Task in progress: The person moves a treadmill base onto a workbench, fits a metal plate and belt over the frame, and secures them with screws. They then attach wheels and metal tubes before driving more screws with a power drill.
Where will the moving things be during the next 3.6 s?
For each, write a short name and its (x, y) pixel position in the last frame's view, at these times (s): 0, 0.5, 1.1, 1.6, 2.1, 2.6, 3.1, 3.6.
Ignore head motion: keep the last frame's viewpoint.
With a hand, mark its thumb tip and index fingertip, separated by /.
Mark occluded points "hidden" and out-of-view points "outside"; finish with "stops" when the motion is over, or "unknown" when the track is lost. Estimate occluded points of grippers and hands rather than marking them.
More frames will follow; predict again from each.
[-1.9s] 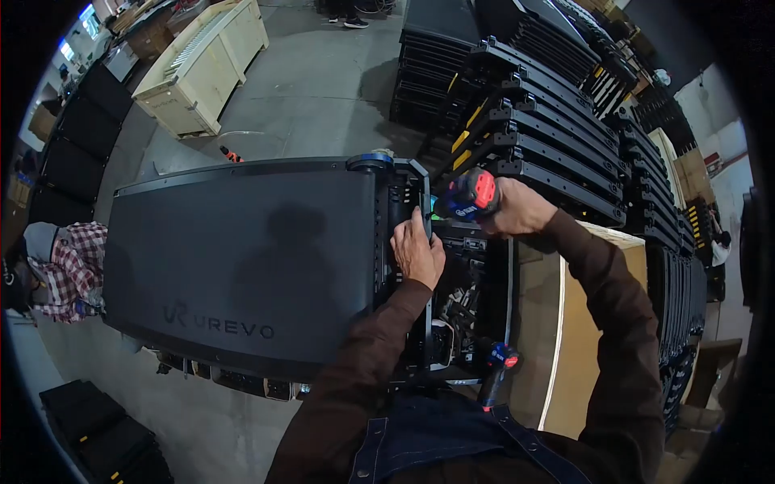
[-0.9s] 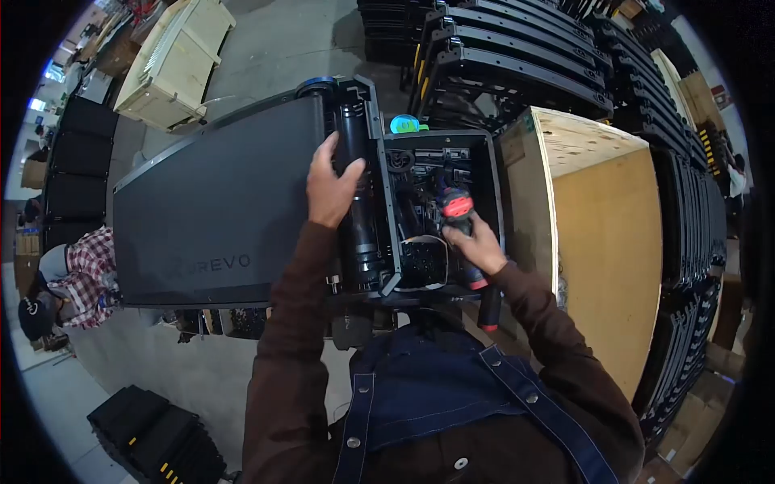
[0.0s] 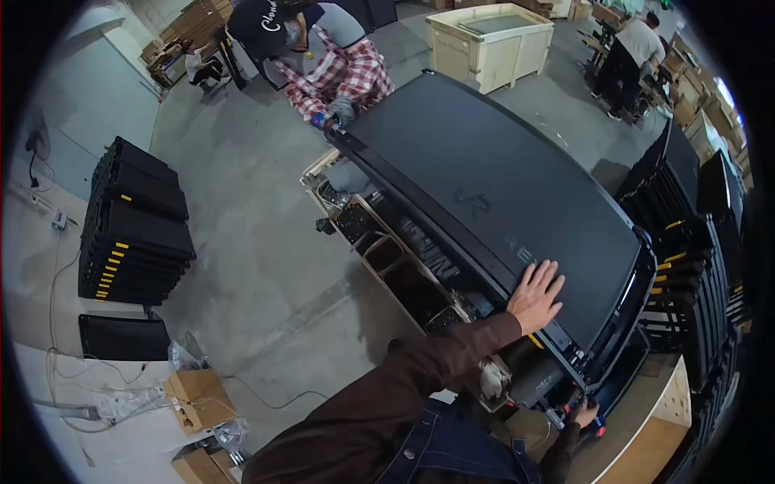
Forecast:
black UREVO treadmill belt: (503, 188) (492, 180) (483, 170) (458, 154) (454, 147) (456, 147) (457, 147) (463, 147)
left hand: (559, 304)/(561, 275) (525, 293)/(535, 269) (479, 233)/(485, 210) (428, 187)/(434, 168) (424, 181)/(431, 164) unknown
right hand: (586, 396)/(595, 395) (575, 348)/(590, 343) (595, 312)/(611, 321) (604, 317)/(612, 340) (604, 315)/(607, 345) stops

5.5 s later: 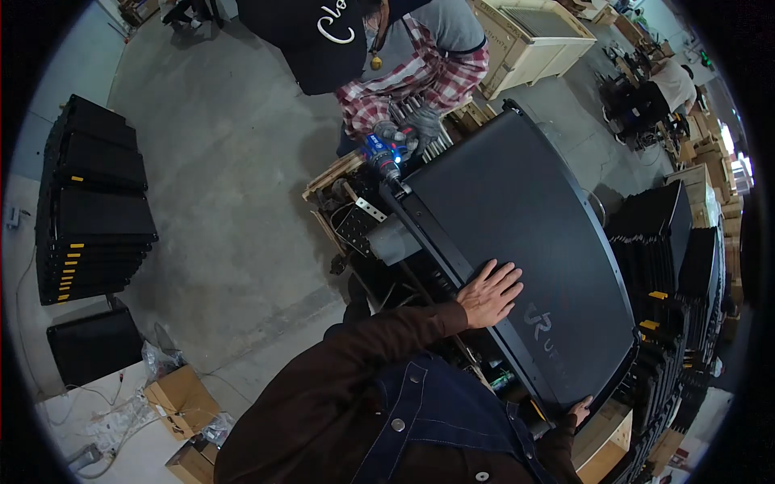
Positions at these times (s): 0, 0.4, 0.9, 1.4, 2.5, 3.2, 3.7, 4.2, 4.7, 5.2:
black UREVO treadmill belt: (533, 242) (531, 241) (529, 240) (497, 197) (521, 213) (500, 184) (444, 177) (447, 187) (461, 189) (474, 191)
right hand: (592, 394)/(585, 406) (590, 397)/(583, 409) (584, 319)/(596, 308) (426, 159)/(425, 153) (422, 160)/(427, 158) (413, 176)/(416, 177) (395, 165)/(398, 172) (424, 165)/(424, 162) (440, 155)/(450, 138) (442, 156)/(450, 139)

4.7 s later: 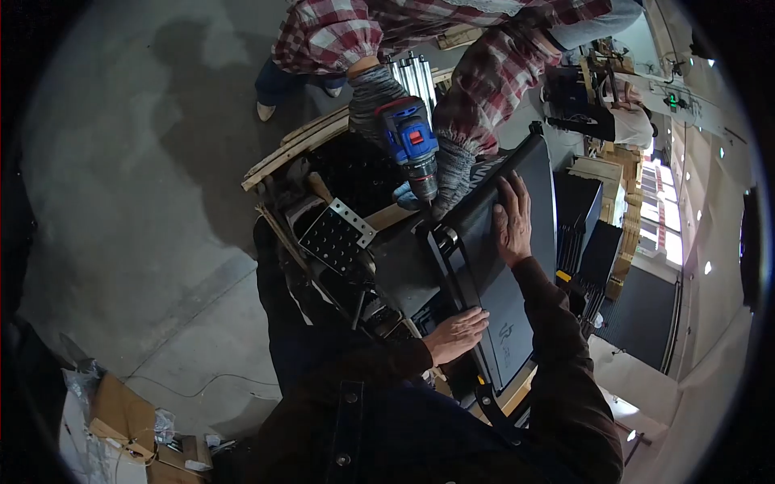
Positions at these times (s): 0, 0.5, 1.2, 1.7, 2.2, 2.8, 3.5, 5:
black UREVO treadmill belt: (513, 260) (523, 264) (526, 276) (533, 283) hidden hidden hidden (542, 283)
left hand: (474, 342)/(478, 330) (476, 339)/(476, 332) (483, 310)/(471, 294) (485, 296)/(475, 296) (487, 302)/(479, 292) (488, 301)/(480, 292) (487, 301)/(480, 293) (484, 299)/(474, 289)
right hand: (497, 206)/(503, 179) (498, 208)/(504, 182) (508, 266)/(521, 245) (511, 265)/(523, 246) unknown

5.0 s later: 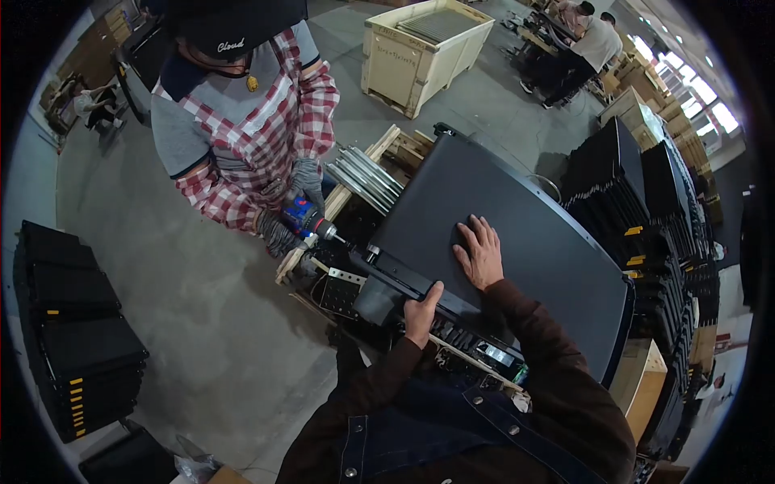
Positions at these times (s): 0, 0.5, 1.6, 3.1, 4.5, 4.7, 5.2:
black UREVO treadmill belt: (506, 242) (503, 247) (474, 237) (449, 233) (451, 231) (456, 233) (468, 229)
left hand: (440, 286)/(440, 283) (439, 284)/(439, 287) (434, 284)/(438, 284) (424, 290)/(431, 283) (420, 288)/(429, 289) (424, 295)/(432, 299) (430, 281)/(434, 285)

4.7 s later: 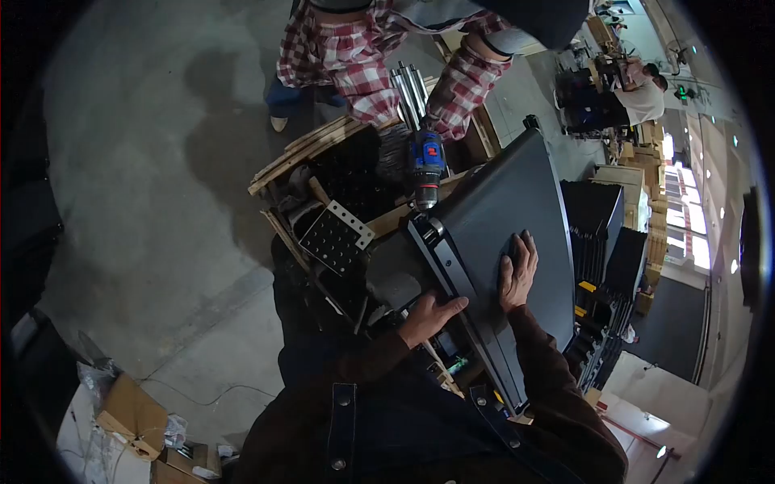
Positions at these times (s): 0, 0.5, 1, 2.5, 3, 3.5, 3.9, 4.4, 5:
black UREVO treadmill belt: (515, 248) (527, 250) (549, 264) (548, 269) stops
left hand: (465, 300)/(461, 301) (479, 290)/(471, 290) (484, 290)/(475, 290) (483, 291)/(461, 319) (483, 289)/(463, 317) (478, 291)/(460, 316) (481, 291)/(458, 317) (484, 291)/(461, 319) (480, 290)/(464, 312)
right hand: (508, 258)/(518, 236) (508, 256)/(518, 238) (453, 200)/(456, 201) (454, 201)/(451, 196) stops

